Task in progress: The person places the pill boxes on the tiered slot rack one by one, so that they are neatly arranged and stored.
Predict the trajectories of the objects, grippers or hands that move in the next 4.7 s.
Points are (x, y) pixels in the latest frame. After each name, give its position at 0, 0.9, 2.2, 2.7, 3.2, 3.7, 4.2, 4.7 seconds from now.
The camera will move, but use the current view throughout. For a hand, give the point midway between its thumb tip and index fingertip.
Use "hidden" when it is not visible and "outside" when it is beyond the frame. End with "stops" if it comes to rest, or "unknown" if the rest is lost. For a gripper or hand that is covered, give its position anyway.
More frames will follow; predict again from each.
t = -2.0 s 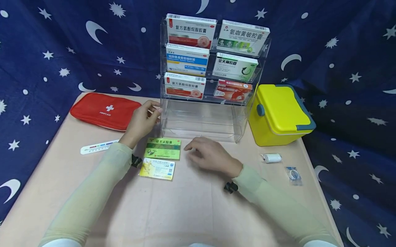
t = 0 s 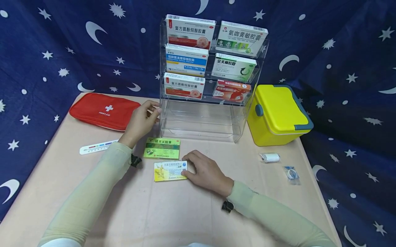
white and yellow pill box: (171, 171) (183, 129) (180, 110) stops
right hand: (185, 168) (201, 129) (196, 109) (175, 151) (177, 159) (182, 148) (181, 150) (184, 148)

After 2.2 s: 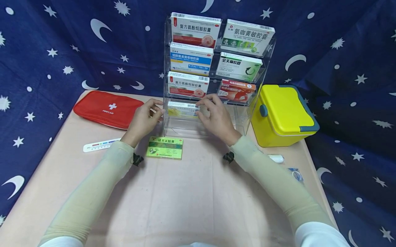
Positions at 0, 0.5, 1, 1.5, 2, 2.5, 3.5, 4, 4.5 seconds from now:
green pill box: (165, 148) (165, 147) (166, 152) (168, 154) (168, 154) (170, 151) (213, 118) (223, 106) (226, 109)
right hand: (199, 109) (178, 151) (179, 158) (185, 148) (184, 150) (187, 148) (233, 117) (243, 102) (246, 106)

